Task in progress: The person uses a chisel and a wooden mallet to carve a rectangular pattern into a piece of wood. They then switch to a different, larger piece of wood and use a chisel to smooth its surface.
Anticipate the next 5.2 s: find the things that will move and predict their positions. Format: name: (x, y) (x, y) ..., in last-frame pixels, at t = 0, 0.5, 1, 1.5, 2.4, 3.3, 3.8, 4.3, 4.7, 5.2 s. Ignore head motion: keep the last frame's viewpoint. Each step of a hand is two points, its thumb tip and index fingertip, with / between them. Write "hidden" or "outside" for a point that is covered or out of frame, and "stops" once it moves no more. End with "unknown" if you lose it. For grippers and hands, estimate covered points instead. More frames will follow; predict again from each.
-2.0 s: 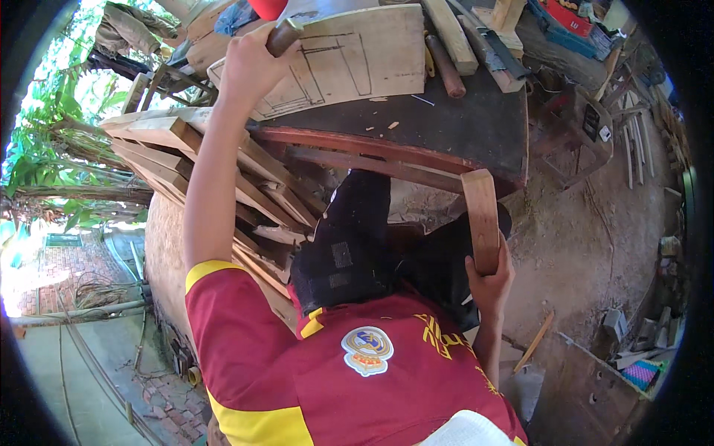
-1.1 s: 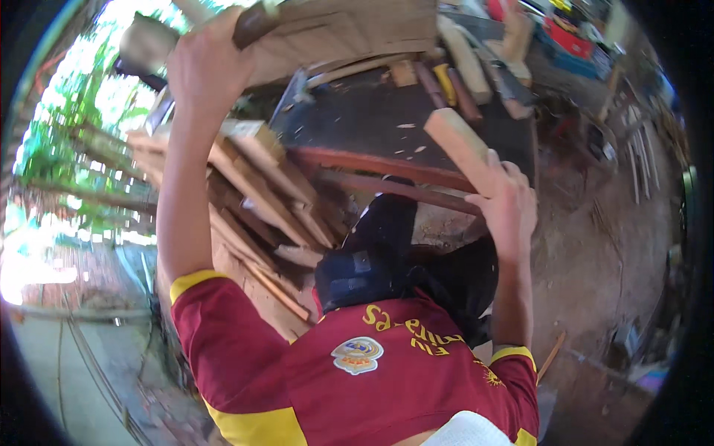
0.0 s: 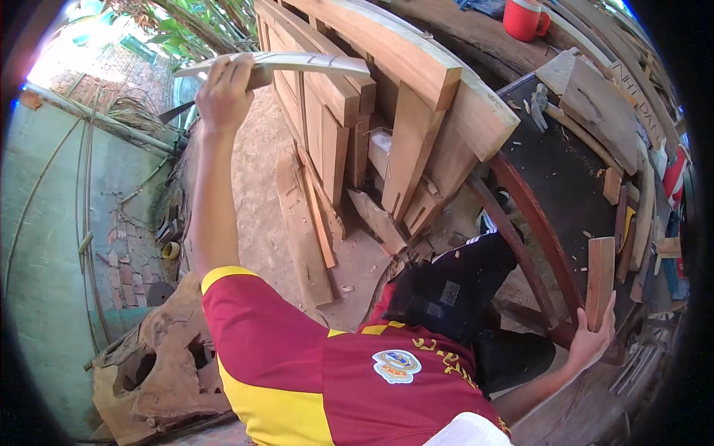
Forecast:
wooden board with rectangular pattern: (284, 61) (327, 77) (343, 65) (355, 72) stops
wooden-handled chisel: (206, 97) (284, 104) (308, 74) (394, 220) (516, 344) (514, 352) (510, 347) (509, 339) (516, 367) (576, 408)
long wooden block mallet: (600, 281) (605, 288) (605, 295) (605, 273) (608, 293) stops
large plain wooden board: (600, 111) (600, 111) (600, 111) (600, 111) (608, 117) (609, 85) (628, 137) (526, 207) (523, 253) (537, 248)
left hand: (246, 77)/(254, 63) (300, 97)/(301, 88) (308, 80)/(303, 68) (378, 213)/(379, 201) (594, 146)/(603, 109) (606, 86)/(616, 81) (645, 108)/(632, 55) (514, 138)/(506, 135) (494, 197)/(490, 201) (510, 197)/(508, 207)
right hand: (586, 314)/(616, 290) (589, 313)/(619, 297) (587, 319)/(617, 306) (594, 300)/(619, 288) (513, 331)/(528, 324) (531, 328)/(527, 321) (527, 328)/(525, 319) (522, 325)/(518, 317) (530, 337)/(523, 338) (589, 384)/(587, 384)

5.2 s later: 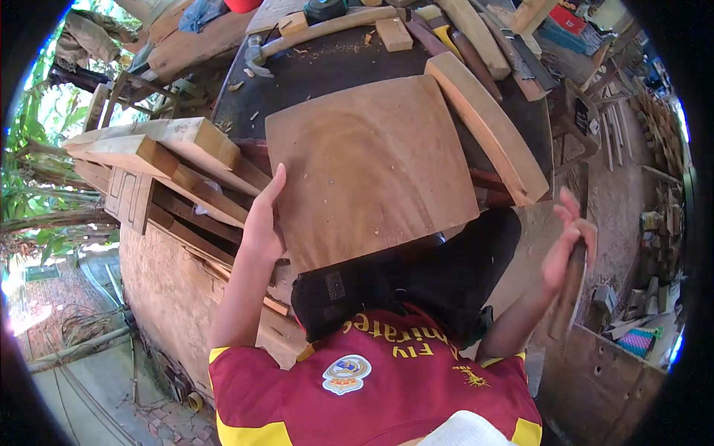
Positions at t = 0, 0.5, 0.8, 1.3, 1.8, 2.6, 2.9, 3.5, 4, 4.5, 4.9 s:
wooden-handled chisel: (577, 259) (554, 212) (556, 215) (551, 220) (552, 214) (560, 245) (489, 237) (518, 238) (520, 245) (515, 240) (529, 249)
large plain wooden board: (369, 169) (347, 162) (351, 157) (348, 142) (355, 140) (347, 122) (340, 122) (335, 139) (328, 135) (334, 133) (340, 133)
left hand: (286, 166)/(308, 167) (284, 163)/(295, 167) (285, 173)/(299, 176) (253, 158)/(279, 158) (289, 210)/(288, 196) (282, 171)/(280, 165) (287, 172)/(287, 163) (301, 204)/(295, 191) (325, 215)/(314, 137) stops
right hand: (567, 226)/(567, 225) (523, 172)/(548, 188) (529, 175)/(552, 189) (526, 176)/(549, 191) (526, 178)/(549, 194) (560, 206)/(560, 201) (516, 261)/(459, 185) (520, 198)/(515, 204) (528, 231)/(519, 226) (522, 233)/(514, 224) (540, 246)/(525, 237)

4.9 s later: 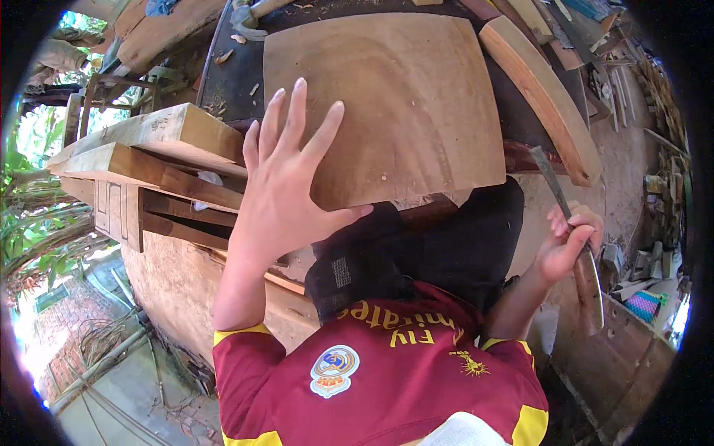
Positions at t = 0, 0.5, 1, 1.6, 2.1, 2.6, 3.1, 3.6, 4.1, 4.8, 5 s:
wooden-handled chisel: (578, 234) (551, 190) (470, 164) (457, 175) (417, 173) (433, 173) (433, 183) (521, 138) (527, 200) (525, 144) (531, 159)
large plain wooden board: (385, 106) (372, 124) (376, 131) (375, 126) (371, 118) (376, 116) (380, 109) (387, 104) (386, 95) (373, 97) (375, 100)
left hand: (353, 202)/(339, 111) (366, 220)/(332, 157) (383, 226)/(346, 174) (377, 230)/(338, 165) (366, 215)/(332, 150) (371, 213)/(342, 148) (371, 210)/(341, 145) (356, 206)/(276, 119) (372, 98)/(342, 35) (387, 40)/(362, 6) (387, 43)/(362, 7)
right hand: (590, 233)/(572, 220) (538, 239)/(547, 185) (453, 188)/(456, 152) (437, 187)/(444, 154) (396, 173)/(397, 150) (408, 172)/(414, 152) (398, 163)/(408, 151) (574, 175)/(555, 130) (516, 307)/(545, 249) (511, 171)/(541, 201) (525, 180)/(553, 212)

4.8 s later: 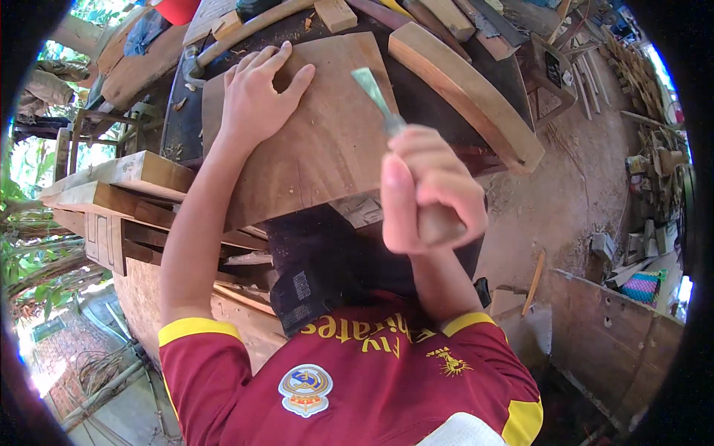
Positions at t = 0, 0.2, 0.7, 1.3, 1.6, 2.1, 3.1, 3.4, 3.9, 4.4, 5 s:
wooden-handled chisel: (404, 139) (413, 153) (396, 102) (409, 120) (416, 115) (449, 160) (422, 256) (419, 249) (421, 249) (414, 205) (428, 204)
right hand: (397, 169)/(431, 193) (411, 176)/(446, 201) (397, 139)/(436, 156) (406, 171)/(442, 188) (414, 161)/(448, 181) (466, 211)/(491, 228) (388, 352)/(417, 340) (388, 342)/(413, 328) (392, 326)/(415, 319) (393, 293)/(418, 289) (408, 287)/(429, 281)

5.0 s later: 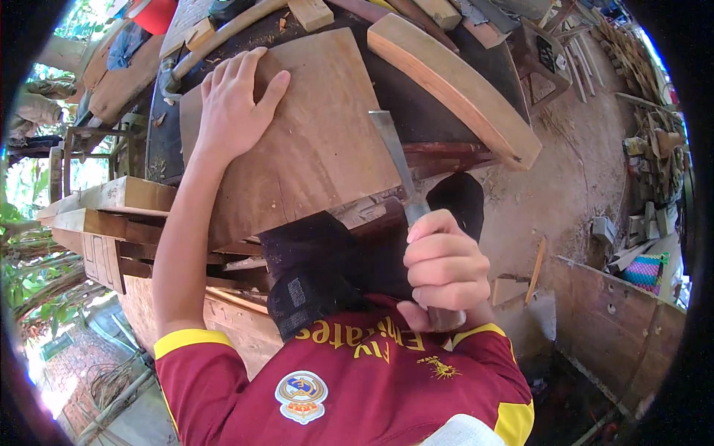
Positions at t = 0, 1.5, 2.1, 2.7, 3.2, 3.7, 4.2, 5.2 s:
wooden-handled chisel: (417, 212) (419, 179) (399, 143) (404, 152) (397, 140) (399, 140) (391, 153) (398, 162)
left hand: (283, 76)/(259, 48) (317, 57)/(309, 31) (316, 59)/(307, 31) (317, 64)/(308, 34) (319, 63)/(310, 33) (320, 66)/(312, 36) (319, 65)/(313, 36) (293, 50)/(294, 42)
right hand: (399, 300)/(421, 293) (429, 235)/(437, 180) (414, 188)/(416, 137) (409, 186)/(420, 136) (406, 177)/(412, 134) (404, 172)/(412, 127) (398, 187)/(405, 142) (408, 207)/(415, 156)

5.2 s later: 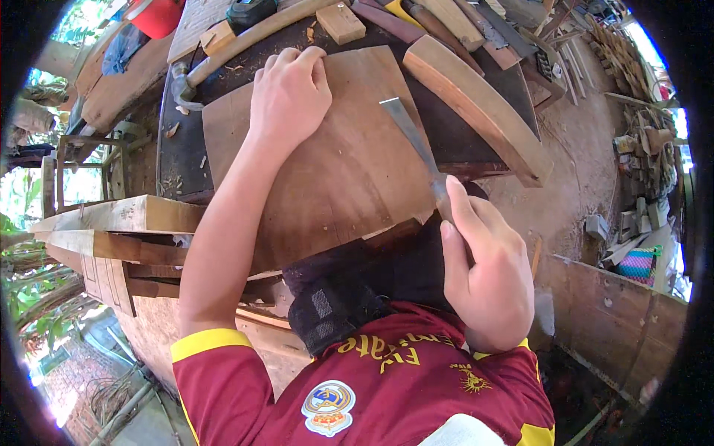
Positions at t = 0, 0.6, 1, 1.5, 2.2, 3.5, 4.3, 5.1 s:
wooden-handled chisel: (438, 184) (423, 169) (430, 197) (402, 140) (412, 219) (424, 190) (510, 147) (557, 225)
large plain wooden board: (321, 156) (320, 151) (319, 153) (318, 152) (325, 152) (320, 142) (309, 147) (314, 142)
left hand: (319, 62)/(318, 53) (317, 60)/(317, 53) (317, 59)/(314, 51) (313, 54)/(307, 53) (310, 57)/(305, 59) (300, 49)/(292, 50) (255, 111)/(245, 92) (267, 248)/(272, 237)
right hand: (448, 225)/(454, 179) (431, 209)/(440, 158) (441, 242)/(445, 199) (418, 187)/(421, 146) (424, 263)/(424, 210) (436, 225)/(434, 184) (566, 171)/(566, 153) (592, 204)/(586, 211)

